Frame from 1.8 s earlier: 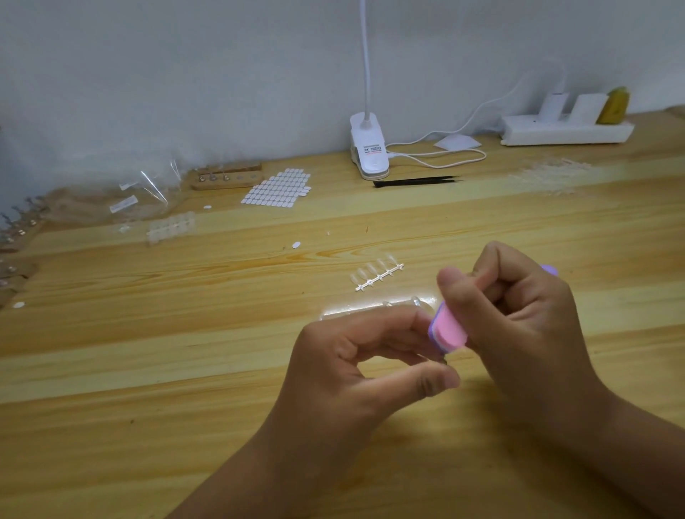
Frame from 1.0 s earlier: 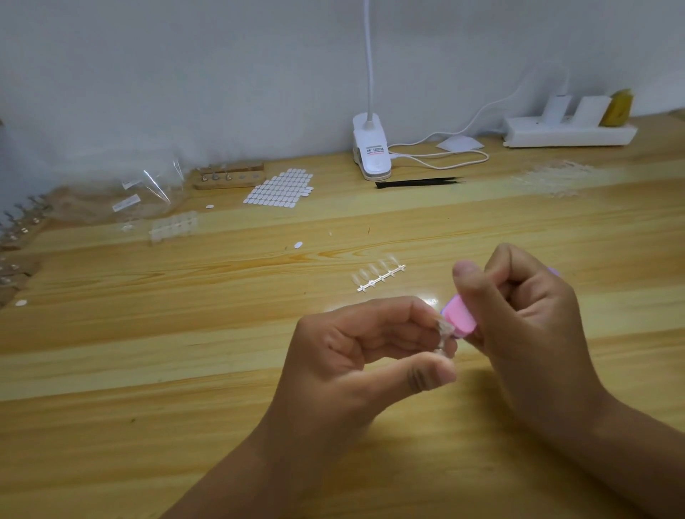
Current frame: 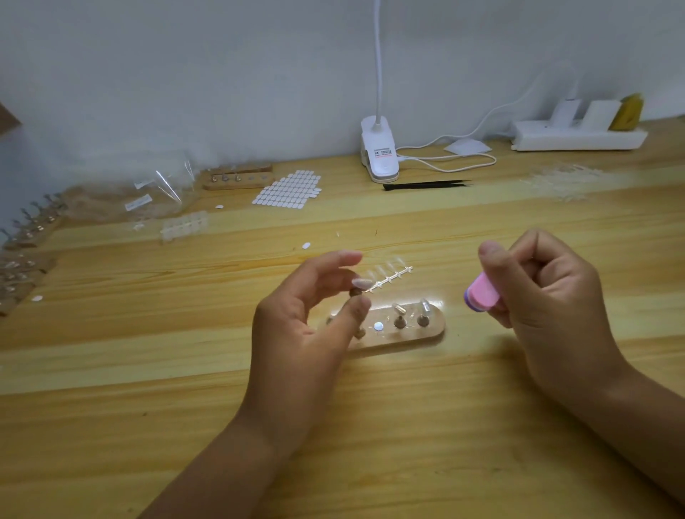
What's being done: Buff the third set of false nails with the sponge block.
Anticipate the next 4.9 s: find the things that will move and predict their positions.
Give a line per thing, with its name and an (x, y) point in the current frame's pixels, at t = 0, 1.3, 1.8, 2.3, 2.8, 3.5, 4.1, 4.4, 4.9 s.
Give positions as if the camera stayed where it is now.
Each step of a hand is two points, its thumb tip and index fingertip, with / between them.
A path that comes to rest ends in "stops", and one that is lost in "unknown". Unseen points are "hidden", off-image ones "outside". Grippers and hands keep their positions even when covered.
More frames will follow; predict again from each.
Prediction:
pink and purple sponge buffer block: (482, 293) (483, 328) (483, 328) (483, 328) (483, 328) (457, 277) (426, 314) (431, 300) (419, 318)
false nail on metal holder: (360, 289) (374, 322) (379, 328) stops
false nail on metal holder: (400, 317) (400, 317) (401, 322) (427, 331) (445, 345) (415, 326) (415, 337) (401, 328) (413, 340)
left hand: (371, 298)/(369, 265) (385, 320)/(386, 321) (387, 327)/(391, 324) (414, 326)/(411, 304) (431, 355)/(424, 314) (402, 343)/(413, 308) (405, 350)/(418, 315) (399, 344)/(406, 309) (411, 346)/(422, 308)
right hand: (491, 239)/(510, 274) (438, 299)/(452, 302) (404, 333)/(402, 318) (433, 341)/(412, 332) (435, 344)/(416, 349) (461, 297)/(453, 267) (436, 316)/(421, 302) (443, 304)/(431, 285) (430, 320)/(416, 306)

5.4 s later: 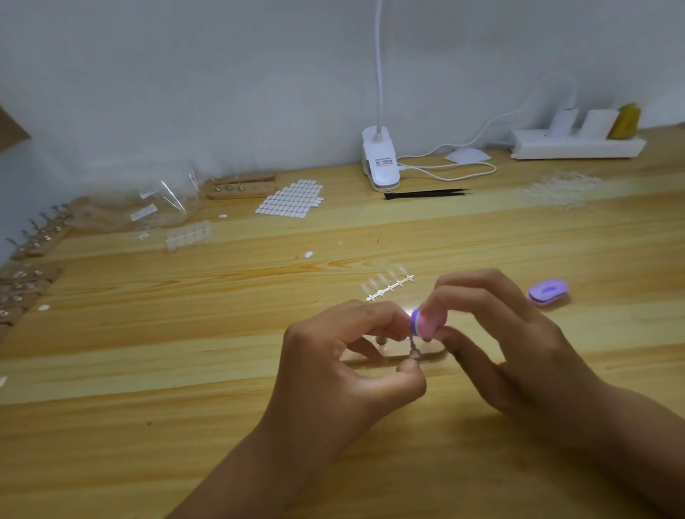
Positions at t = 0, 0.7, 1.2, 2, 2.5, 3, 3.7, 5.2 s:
pink and purple sponge buffer block: (428, 322) (430, 310) (415, 338) (431, 303) (429, 317) (443, 295) (429, 317) (407, 337)
false nail on metal holder: (413, 347) (409, 342) (417, 362) (413, 341) (416, 340) (404, 314) (388, 323) hidden
left hand: (409, 359)/(418, 328) (403, 357)/(412, 326) (413, 360)/(423, 327) (407, 355)/(419, 326) (425, 362)/(427, 326) (408, 339)/(422, 306) (370, 339)/(400, 354) (388, 325)/(407, 316)
right hand: (442, 322)/(423, 315) (445, 315)/(425, 304) (432, 332)/(411, 325) (442, 310)/(430, 289) (440, 318)/(428, 302) (450, 301)/(446, 283) (440, 320)/(431, 301) (432, 328)/(407, 305)

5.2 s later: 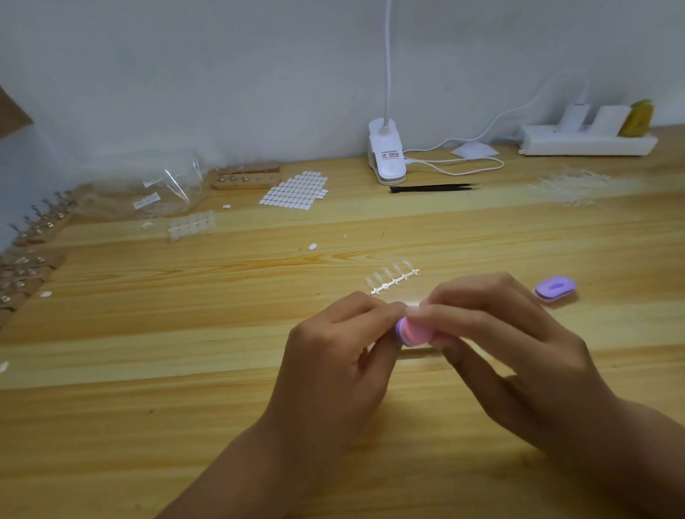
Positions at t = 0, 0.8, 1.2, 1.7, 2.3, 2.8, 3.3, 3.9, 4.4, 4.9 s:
pink and purple sponge buffer block: (415, 330) (420, 324) (400, 350) (435, 315) (427, 332) (414, 346) (428, 326) (417, 341) (429, 313) (425, 322)
left hand: (394, 318)/(414, 309) (403, 320)/(417, 318) (408, 320)/(418, 323) (405, 322)/(421, 317) (409, 325)/(425, 318) (414, 325)/(423, 326) (412, 325)/(425, 326) (413, 326)/(420, 332) (405, 321)/(420, 316) (410, 322)/(425, 318)
right hand: (439, 322)/(415, 298) (441, 316)/(417, 303) (424, 336)/(402, 322) (455, 308)/(435, 300) (449, 321)/(425, 307) (437, 330)/(414, 316) (448, 319)/(427, 308) (437, 327)/(415, 312) (452, 309)/(427, 292) (450, 316)/(425, 300)

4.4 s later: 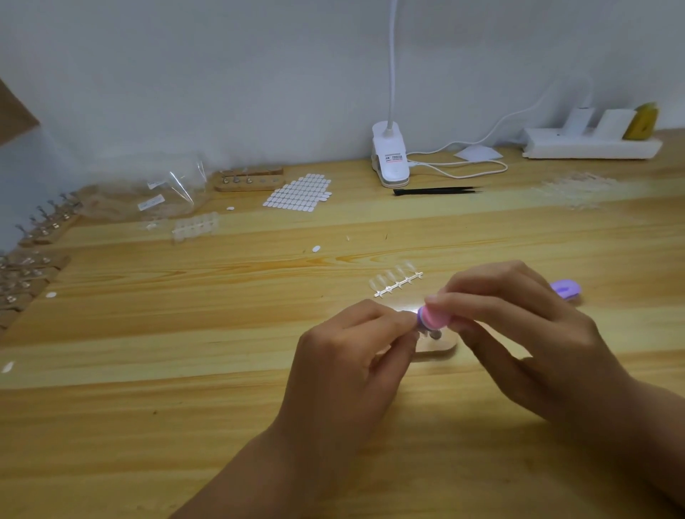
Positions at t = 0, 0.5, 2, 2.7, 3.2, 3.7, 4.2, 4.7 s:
pink and purple sponge buffer block: (433, 317) (429, 325) (437, 330) (440, 322) (435, 334) (438, 327) (461, 296) (434, 328)
left hand: (409, 325)/(425, 319) (414, 326)/(429, 322) (428, 324)/(441, 323) (432, 324)/(434, 338) (433, 333)/(450, 333) (431, 332)/(451, 331) (414, 322)/(435, 355) (416, 325)/(425, 369)
right hand: (456, 312)/(432, 296) (454, 320)/(429, 303) (458, 329)/(437, 316) (456, 319)/(441, 308) (451, 329)/(439, 317) (457, 320)/(442, 309) (474, 301)/(459, 291) (450, 324)/(437, 311)

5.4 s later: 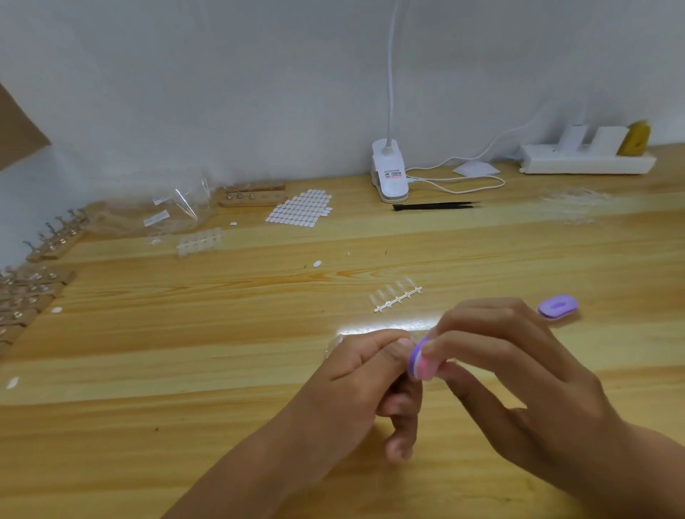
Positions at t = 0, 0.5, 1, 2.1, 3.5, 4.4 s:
pink and purple sponge buffer block: (423, 361) (436, 350) (461, 313) (430, 334) (417, 360) (430, 341)
false nail on metal holder: hidden (417, 349) (413, 334) hidden hidden hidden
left hand: (417, 343)/(414, 392) (420, 342)/(421, 390) (413, 349)/(429, 368) (427, 357)/(431, 361) stops
right hand: (443, 351)/(427, 341) (450, 346)/(437, 335) (470, 319)/(468, 293) (454, 329)/(429, 313) (449, 345)/(420, 329) (457, 337)/(432, 323)

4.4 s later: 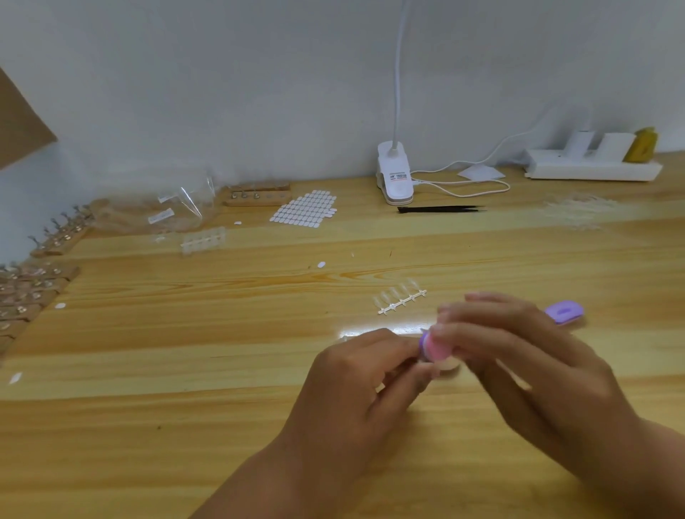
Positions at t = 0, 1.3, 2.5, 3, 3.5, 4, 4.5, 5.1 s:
pink and purple sponge buffer block: (436, 345) (428, 359) (433, 361) (435, 350) (477, 301) (491, 331) (469, 329) (498, 329)
false nail on metal holder: hidden hidden hidden hidden (434, 357) (433, 344) (421, 344) (420, 348)
left hand: (436, 357)/(439, 368) (438, 360)/(440, 372) (442, 363)/(439, 377) (440, 360)/(439, 372) (440, 363)/(445, 369) (448, 362)/(443, 333) (405, 352)/(400, 326) (406, 351)/(403, 326)
right hand: (463, 341)/(438, 327) (458, 348)/(434, 332) (456, 349)/(438, 328) (458, 339)/(442, 311) (484, 310)/(473, 287) (440, 349)/(430, 327) (419, 353)/(415, 337) (449, 355)/(436, 339)

